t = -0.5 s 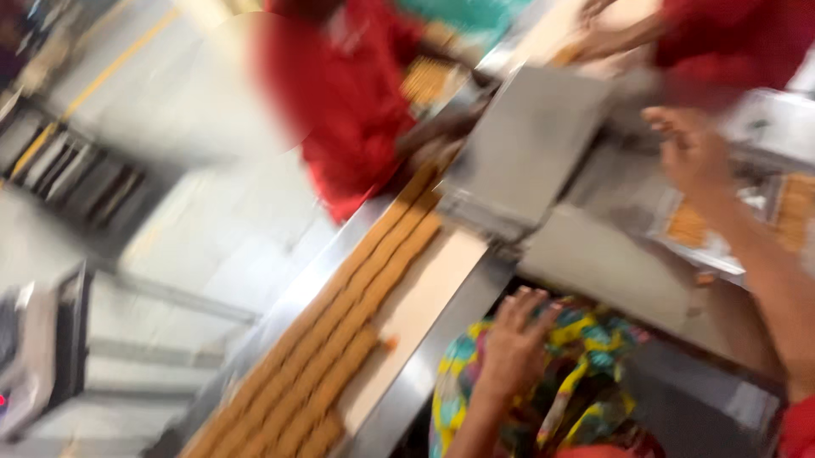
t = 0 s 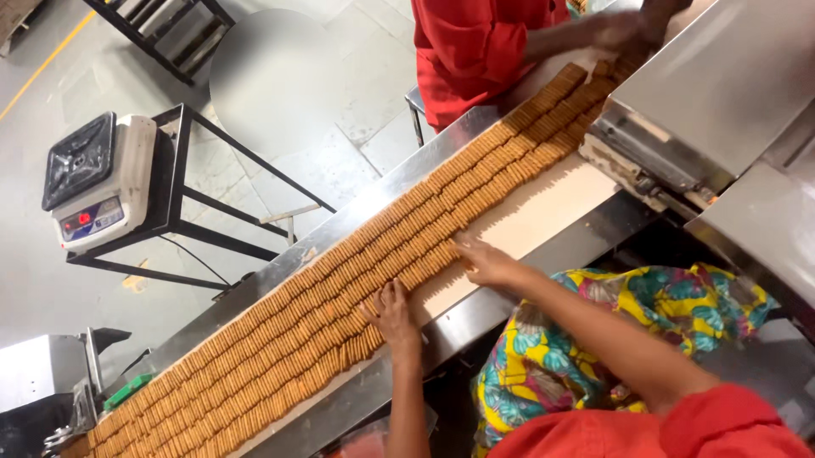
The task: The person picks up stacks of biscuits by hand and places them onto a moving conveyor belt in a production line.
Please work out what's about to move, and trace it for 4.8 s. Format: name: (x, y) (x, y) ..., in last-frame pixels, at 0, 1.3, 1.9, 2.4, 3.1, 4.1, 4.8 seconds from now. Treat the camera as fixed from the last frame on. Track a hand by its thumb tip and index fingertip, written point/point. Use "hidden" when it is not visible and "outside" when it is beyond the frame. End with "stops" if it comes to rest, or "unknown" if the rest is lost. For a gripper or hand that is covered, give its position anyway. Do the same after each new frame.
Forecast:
stack of golden biscuits: (427, 266) outside hidden hidden hidden hidden hidden
stack of golden biscuits: hidden hidden hidden (415, 292) (456, 288) outside hidden
left hand: (401, 315)/(394, 278) (785, 183)/(807, 124) (601, 306)/(617, 284) (391, 336)/(379, 305) (448, 308)/(439, 281) outside (395, 321)/(389, 288)
right hand: (471, 273)/(448, 243) outside (807, 183)/(773, 167) (462, 303)/(443, 271) (469, 297)/(454, 274) outside (471, 286)/(453, 252)

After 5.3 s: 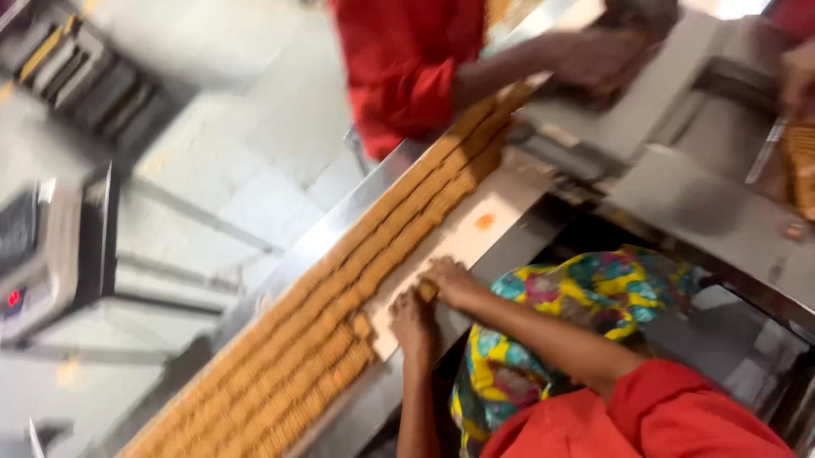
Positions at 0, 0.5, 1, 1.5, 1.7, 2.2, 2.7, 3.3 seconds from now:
stack of golden biscuits: (427, 290) (629, 201) (714, 145) (797, 146) hidden hidden hidden hidden
stack of golden biscuits: hidden hidden hidden hidden hidden (371, 340) (424, 315) (617, 160)
left hand: (430, 304)/(414, 289) (602, 230)/(602, 181) (695, 187)/(703, 131) (727, 253)/(737, 210) (529, 291)/(531, 255) (350, 388)/(342, 359) (421, 354)/(403, 323) (603, 199)/(592, 151)
right hand: (438, 295)/(419, 276) (643, 222)/(633, 177) (745, 145)/(718, 111) outside (699, 172)/(678, 152) (413, 348)/(388, 314) (447, 312)/(423, 290) (645, 158)/(619, 128)

